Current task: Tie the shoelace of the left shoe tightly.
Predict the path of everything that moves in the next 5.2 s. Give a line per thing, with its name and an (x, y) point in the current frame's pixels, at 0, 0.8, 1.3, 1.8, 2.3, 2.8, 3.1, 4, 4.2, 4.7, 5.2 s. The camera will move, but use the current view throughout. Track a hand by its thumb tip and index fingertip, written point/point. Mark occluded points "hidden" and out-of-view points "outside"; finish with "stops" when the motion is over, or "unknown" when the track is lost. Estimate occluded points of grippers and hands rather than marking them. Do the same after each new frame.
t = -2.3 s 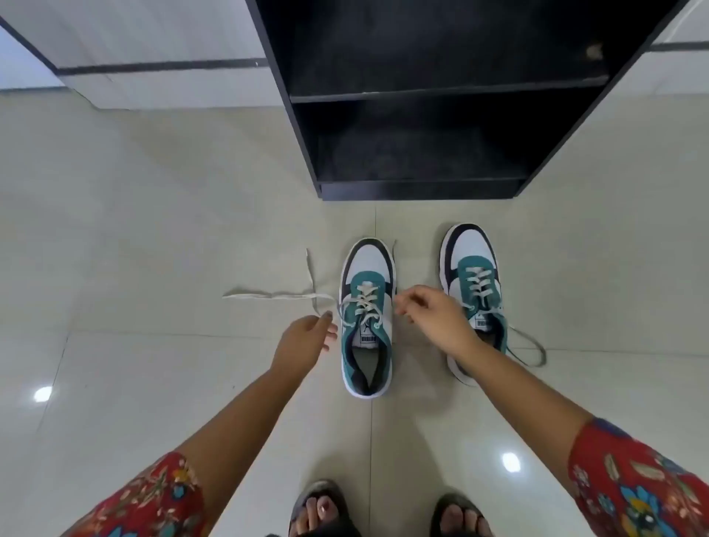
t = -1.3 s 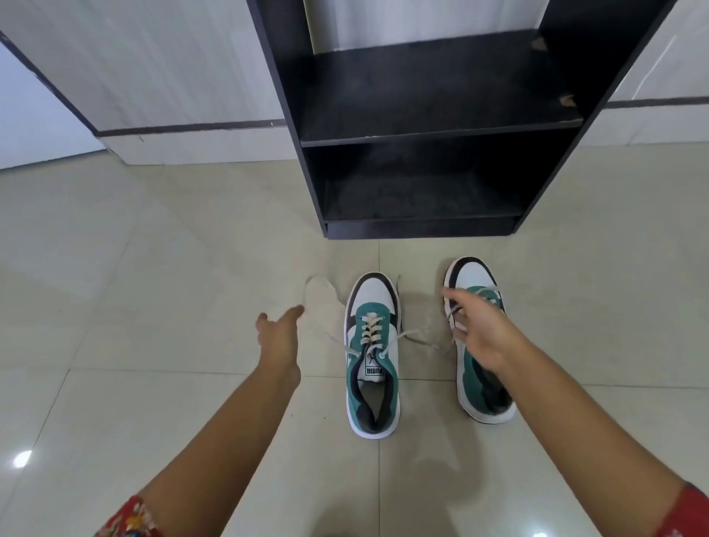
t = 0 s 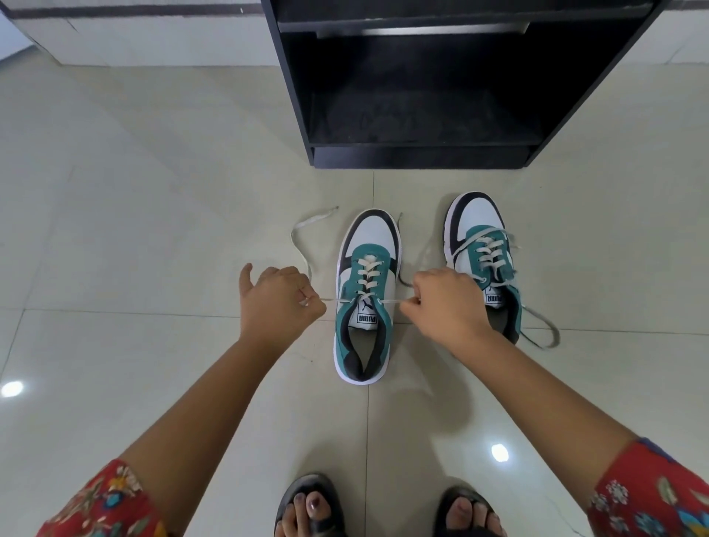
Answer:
left hand: (311, 298)/(309, 307) (354, 297)/(381, 259) (340, 270)/(344, 274) (344, 262)/(360, 261) (281, 283)/(270, 298) (340, 297)/(344, 295) (318, 303)/(318, 298) (334, 290)/(344, 296) (328, 272)/(350, 286) (354, 280)/(374, 275) (361, 279)/(361, 285)
right hand: (410, 294)/(422, 298) (380, 308)/(372, 319) (373, 316)/(357, 284) (365, 287)/(368, 299) (443, 297)/(442, 298) (377, 300)/(383, 309) (397, 304)/(412, 315) (384, 309)/(393, 323) (380, 282)/(382, 308) (379, 283)/(380, 269) (369, 293)/(366, 282)

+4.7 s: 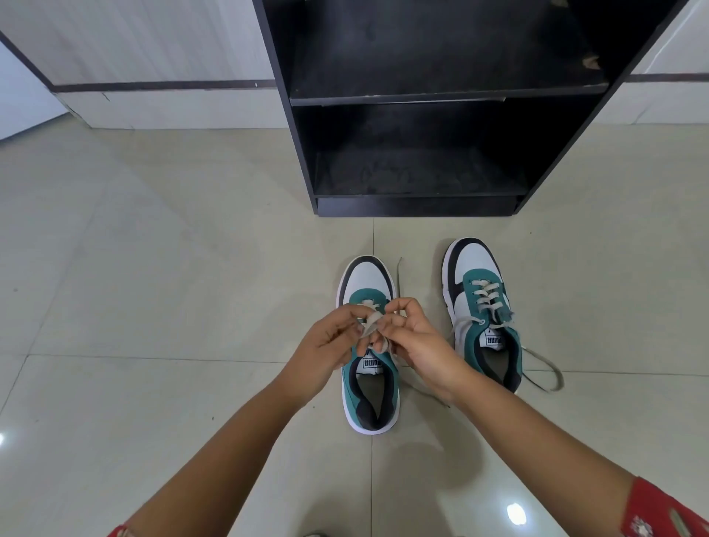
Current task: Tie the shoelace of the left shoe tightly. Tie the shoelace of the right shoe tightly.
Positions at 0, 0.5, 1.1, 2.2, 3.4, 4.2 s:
teal, white and black sneaker: (369, 344) (369, 343) (368, 342) (366, 346) (338, 331) (328, 320)
left hand: (357, 323)/(376, 318) (363, 322)/(364, 327) (364, 330)/(358, 325) (315, 331)/(322, 333) (324, 350)/(312, 313) (413, 344)/(418, 320)
right hand: (381, 325)/(382, 312) (371, 336)/(368, 325) (372, 323)/(367, 319) (415, 335)/(430, 350) (337, 366)/(349, 326) (493, 352)/(505, 312)

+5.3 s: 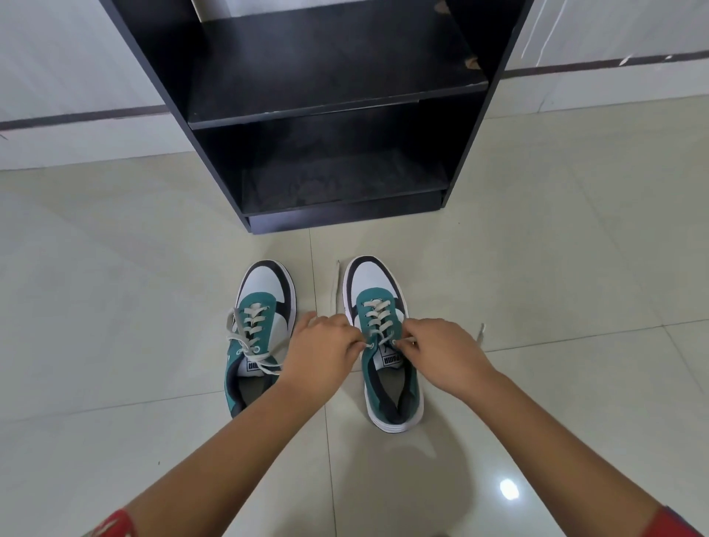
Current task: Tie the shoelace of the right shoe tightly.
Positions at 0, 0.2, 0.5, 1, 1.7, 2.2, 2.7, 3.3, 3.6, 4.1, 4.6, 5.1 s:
left hand: (362, 335)/(364, 335) (341, 335)/(340, 341) (332, 341)/(332, 347) (339, 344)/(338, 334) (358, 325)/(368, 347) (380, 321)/(387, 315) (370, 317)/(370, 342) (371, 329)/(359, 356) (351, 299)/(341, 319) (319, 327)/(306, 325) (330, 330)/(332, 333) (361, 344)/(359, 343)
right hand: (399, 337)/(407, 342) (431, 322)/(442, 335) (434, 335)/(454, 341) (429, 332)/(433, 323) (401, 327)/(398, 333) (379, 336)/(367, 338) (378, 354)/(368, 326) (373, 344)/(371, 341) (422, 302)/(427, 332) (443, 352)/(462, 361) (425, 350)/(434, 354) (404, 353)/(407, 354)

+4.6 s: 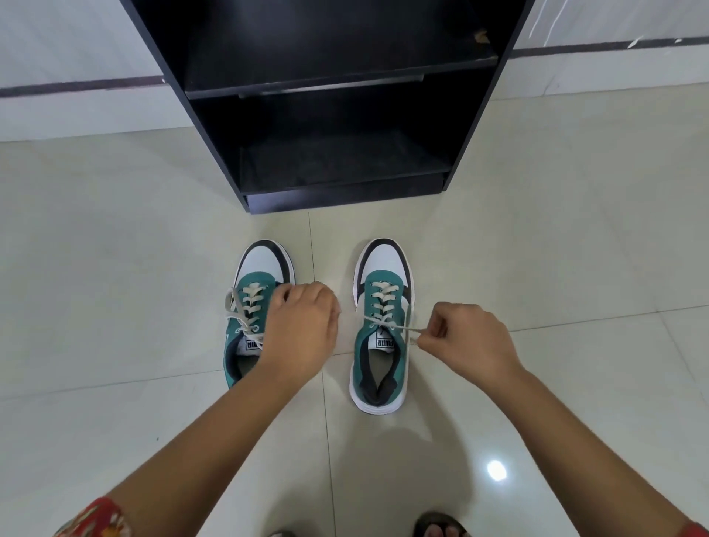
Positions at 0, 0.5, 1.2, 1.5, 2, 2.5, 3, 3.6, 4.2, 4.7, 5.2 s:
left hand: (331, 311)/(332, 313) (361, 324)/(359, 324) (349, 318)/(341, 332) (352, 290)/(368, 315) (374, 304)/(394, 309) (379, 307)/(378, 306) (378, 319)/(373, 313) (377, 323)/(363, 318) (336, 310)/(336, 310) (319, 310)/(313, 312) (320, 304)/(313, 309)
right hand: (425, 332)/(434, 335) (403, 334)/(407, 335) (412, 329)/(411, 342) (407, 302)/(401, 324) (395, 305)/(391, 291) (391, 314)/(384, 308) (388, 301)/(385, 319) (386, 324)/(396, 336) (434, 321)/(452, 337) (447, 324)/(462, 332) (438, 329)/(448, 339)

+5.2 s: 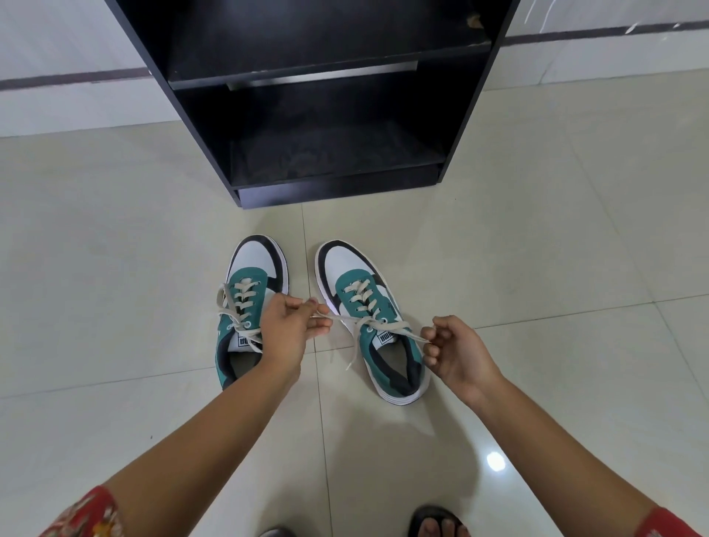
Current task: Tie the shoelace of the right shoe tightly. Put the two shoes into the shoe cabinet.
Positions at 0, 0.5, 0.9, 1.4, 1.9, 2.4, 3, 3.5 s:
teal, white and black sneaker: (250, 316) (250, 316) (252, 326) (299, 311) outside hidden outside outside
teal, white and black sneaker: (371, 321) (368, 325) (368, 325) (369, 287) hidden hidden outside outside
left hand: (312, 299)/(305, 304) (315, 358)/(305, 326) (274, 403)/(260, 386) (305, 375)/(284, 376) unknown
right hand: (432, 323)/(441, 332) (392, 366)/(395, 330) (345, 417)/(362, 376) (377, 377)/(399, 364) unknown

